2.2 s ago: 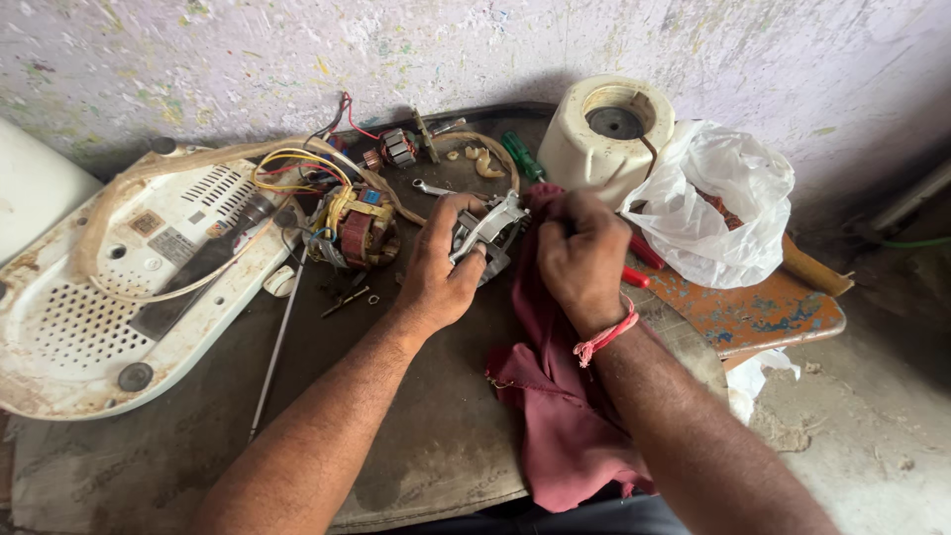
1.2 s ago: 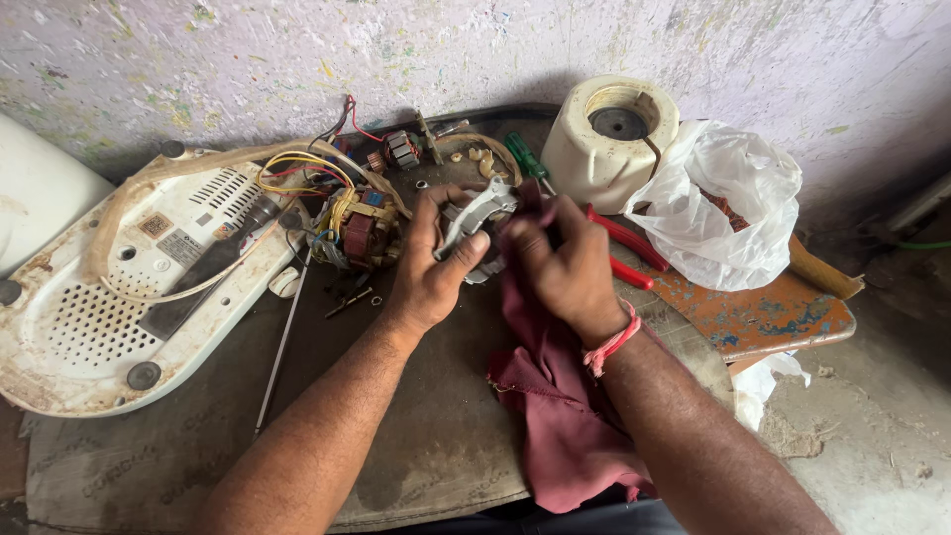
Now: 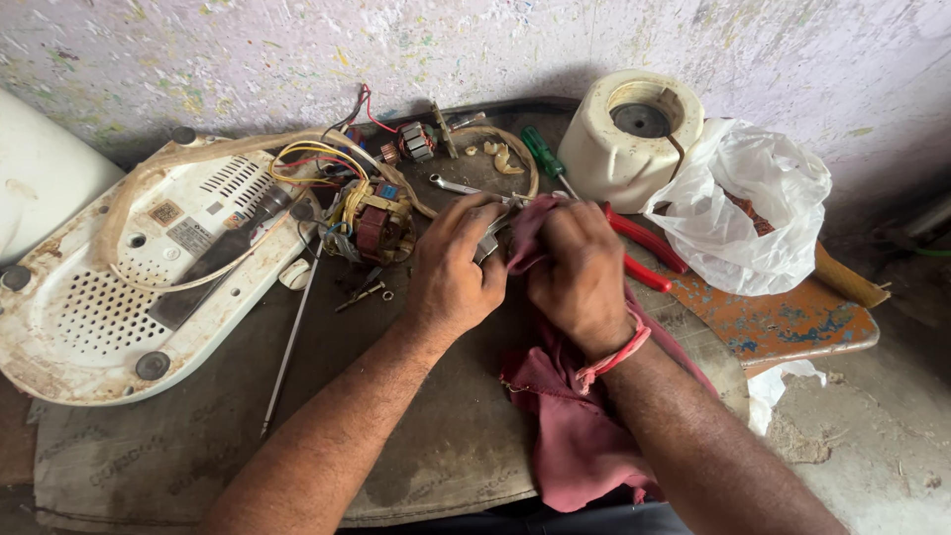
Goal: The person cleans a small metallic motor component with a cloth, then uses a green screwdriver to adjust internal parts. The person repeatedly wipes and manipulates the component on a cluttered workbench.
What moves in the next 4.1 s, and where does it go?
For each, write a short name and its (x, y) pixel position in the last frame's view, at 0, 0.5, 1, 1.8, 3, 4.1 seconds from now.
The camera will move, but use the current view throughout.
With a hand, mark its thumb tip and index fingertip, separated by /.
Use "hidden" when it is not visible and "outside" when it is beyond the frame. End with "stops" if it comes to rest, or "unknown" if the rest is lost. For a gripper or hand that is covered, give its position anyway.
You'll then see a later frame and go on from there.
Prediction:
silver metal motor end bracket: (495, 230) (499, 230) (501, 227) (518, 221) (499, 204) (505, 214)
maroon cloth: (575, 401) (578, 397) (574, 398) (573, 401) (579, 402) (592, 410)
left hand: (491, 248)/(499, 201) (489, 235)/(489, 206) (491, 245)/(491, 211) (510, 246)/(506, 207) (500, 226)/(489, 200) (491, 215)/(480, 196)
right hand: (535, 249)/(539, 231) (530, 242)/(547, 229) (533, 224)/(554, 211) (541, 229)/(550, 213) (522, 228)/(531, 197) (508, 304)/(498, 279)

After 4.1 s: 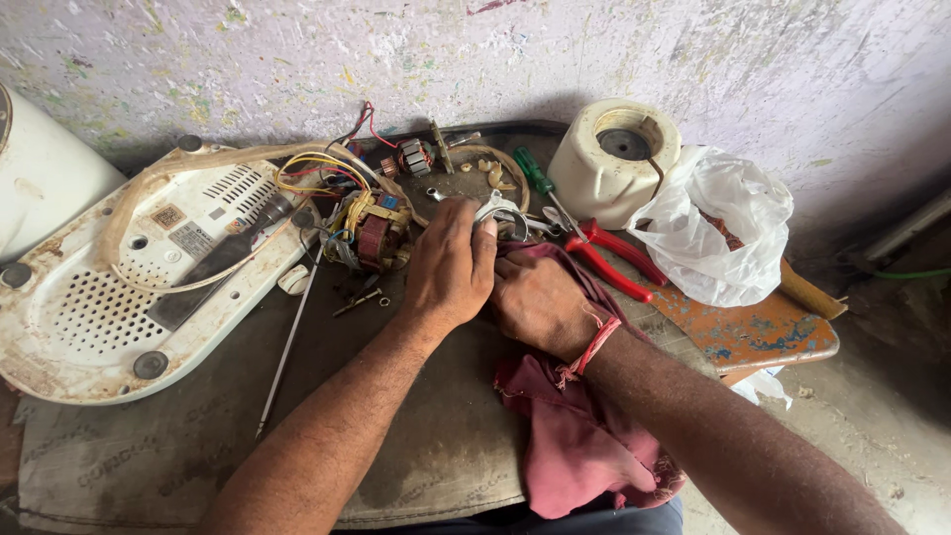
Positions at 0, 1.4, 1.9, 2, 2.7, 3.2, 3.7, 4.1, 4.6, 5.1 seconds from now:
silver metal motor end bracket: (502, 221) (488, 260) (491, 268) (502, 263) (500, 278) (500, 278) (515, 267) (494, 267) stops
maroon cloth: (580, 413) (574, 413) (587, 413) (597, 412) (464, 398) (439, 394) stops
dark brown abrasive strip: hidden hidden hidden hidden (562, 244) (543, 243) (555, 264) (543, 248) (522, 267) (520, 246)
left hand: (489, 222)/(478, 204) (509, 296)/(493, 230) (504, 302)/(489, 235) (513, 304)/(487, 229) (343, 293)/(344, 271) (321, 341)/(315, 237) (530, 295)/(504, 223) (504, 311)/(502, 225) (510, 303)/(503, 218) (512, 302)/(503, 218)
right hand: (501, 309)/(492, 285) (507, 271)/(504, 254) (516, 275)/(498, 250) (540, 280)/(518, 270) (560, 280)/(547, 271) (570, 260)/(574, 250) (563, 291)/(551, 260) (556, 276)/(543, 244) (542, 313)/(520, 266) (540, 305)/(515, 263)

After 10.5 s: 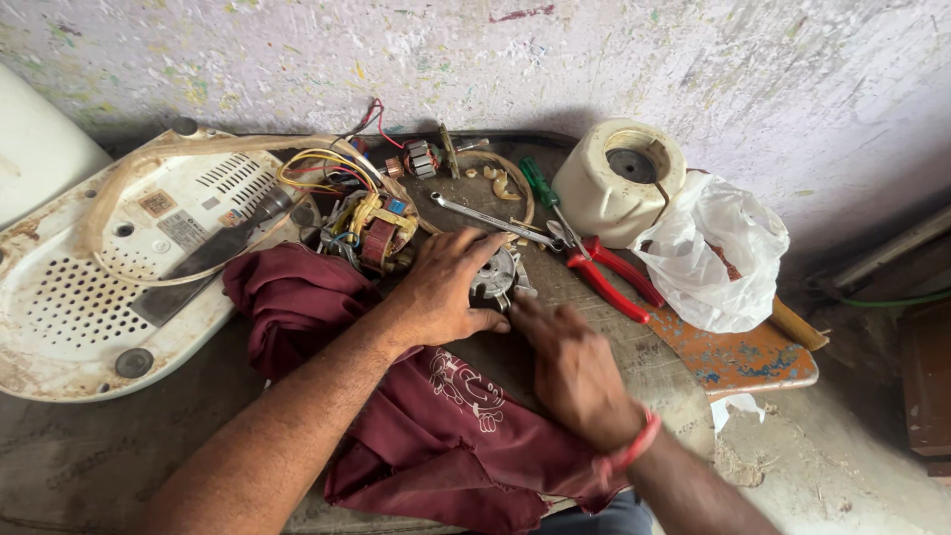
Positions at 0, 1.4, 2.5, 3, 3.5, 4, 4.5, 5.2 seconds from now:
dark brown abrasive strip: (519, 303) (524, 275) (610, 253) (581, 286) (567, 280) (553, 284) (542, 270) (536, 285)
left hand: (503, 331)/(503, 232) (505, 331)/(505, 233) (502, 294)/(539, 264) (524, 278)/(476, 233) (521, 296)/(513, 235) (512, 280)/(504, 236) (510, 280)/(505, 239) (503, 277)/(504, 233)
right hand: (546, 332)/(515, 289) (545, 336)/(517, 285) (609, 272)/(601, 243) (569, 292)/(563, 270) (559, 290)/(561, 271) (537, 283)/(546, 275) (534, 271)/(549, 276) (527, 276)/(548, 283)

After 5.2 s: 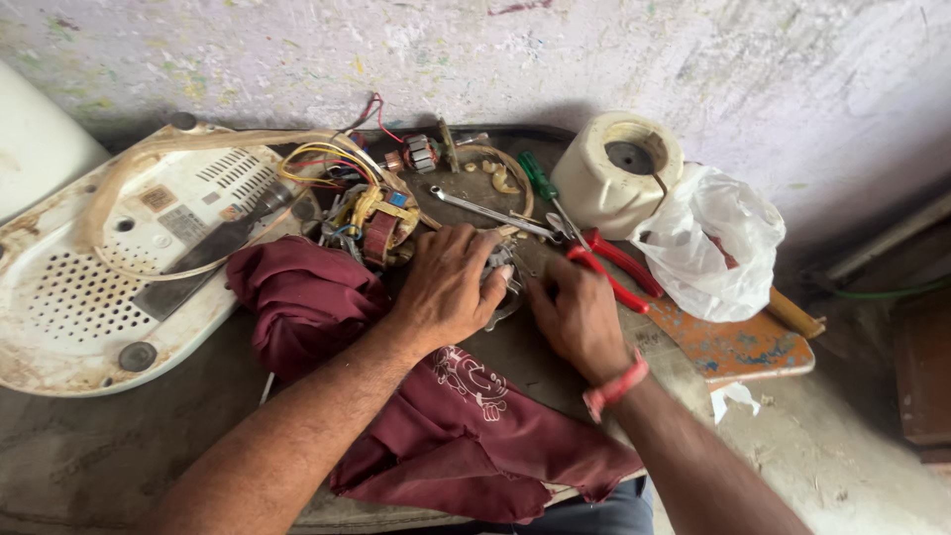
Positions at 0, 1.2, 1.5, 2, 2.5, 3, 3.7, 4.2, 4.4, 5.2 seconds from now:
silver metal motor end bracket: (504, 276) (505, 280) (501, 279) (502, 280) (504, 282) (500, 277) (492, 282) (459, 284) (459, 284) (494, 278)
green-handled screwdriver: (545, 189) (545, 189) (545, 189) (545, 189) (545, 189) (545, 189) (545, 189) (545, 175) (559, 176) (587, 242)
dark brown abrasive strip: (538, 278) (540, 289) (534, 286) (529, 278) (535, 267) (514, 264) (539, 304) (536, 304) (536, 304) hidden
left hand: (505, 270)/(505, 226) (505, 273)/(502, 231) (500, 273)/(500, 233) (501, 279)/(499, 235) (503, 276)/(505, 229) (501, 275)/(497, 233) (509, 273)/(509, 233) (556, 426)/(556, 310) (514, 406)/(504, 274) (509, 312)/(501, 237)
right hand: (529, 270)/(549, 276) (529, 274)/(545, 276) (528, 276)/(541, 275) (526, 269)/(537, 266) (541, 241)/(558, 250) (531, 268)/(524, 255) (567, 271)/(560, 268) (573, 215)/(574, 210) (598, 196)/(588, 181) (537, 271)/(535, 262)

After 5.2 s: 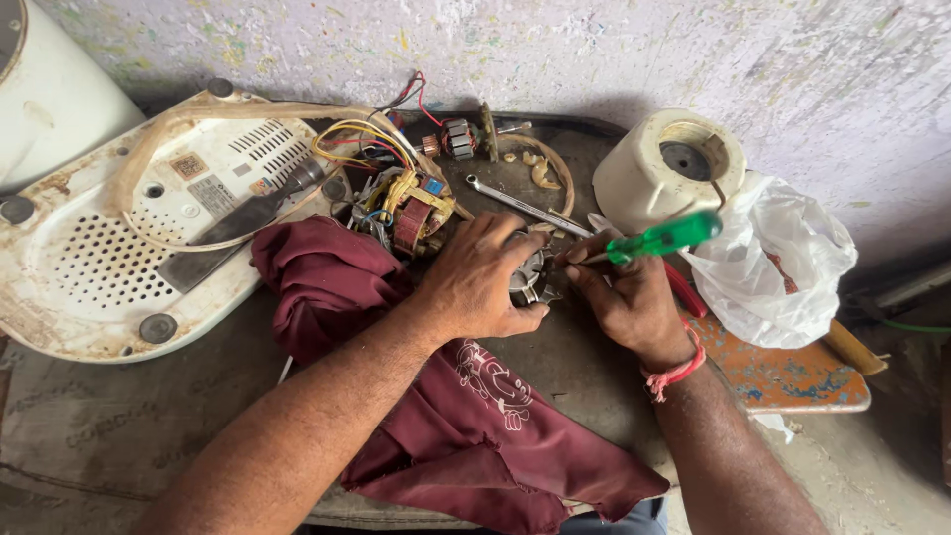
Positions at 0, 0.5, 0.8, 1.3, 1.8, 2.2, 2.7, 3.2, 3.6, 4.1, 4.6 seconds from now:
green-handled screwdriver: (632, 247) (620, 260) (626, 254) (637, 266) (657, 276) (631, 270) (644, 283) (651, 266) (642, 287) (633, 292) (649, 300)
right hand: (574, 273)/(574, 263) (575, 276)/(571, 268) (575, 275)/(574, 267) (573, 283)/(574, 275) (583, 279)/(582, 271) (574, 286)/(573, 276) (577, 287)/(575, 280) (582, 280)/(584, 276) (574, 280)/(592, 274) (566, 285)/(581, 280) (577, 284)/(589, 283)

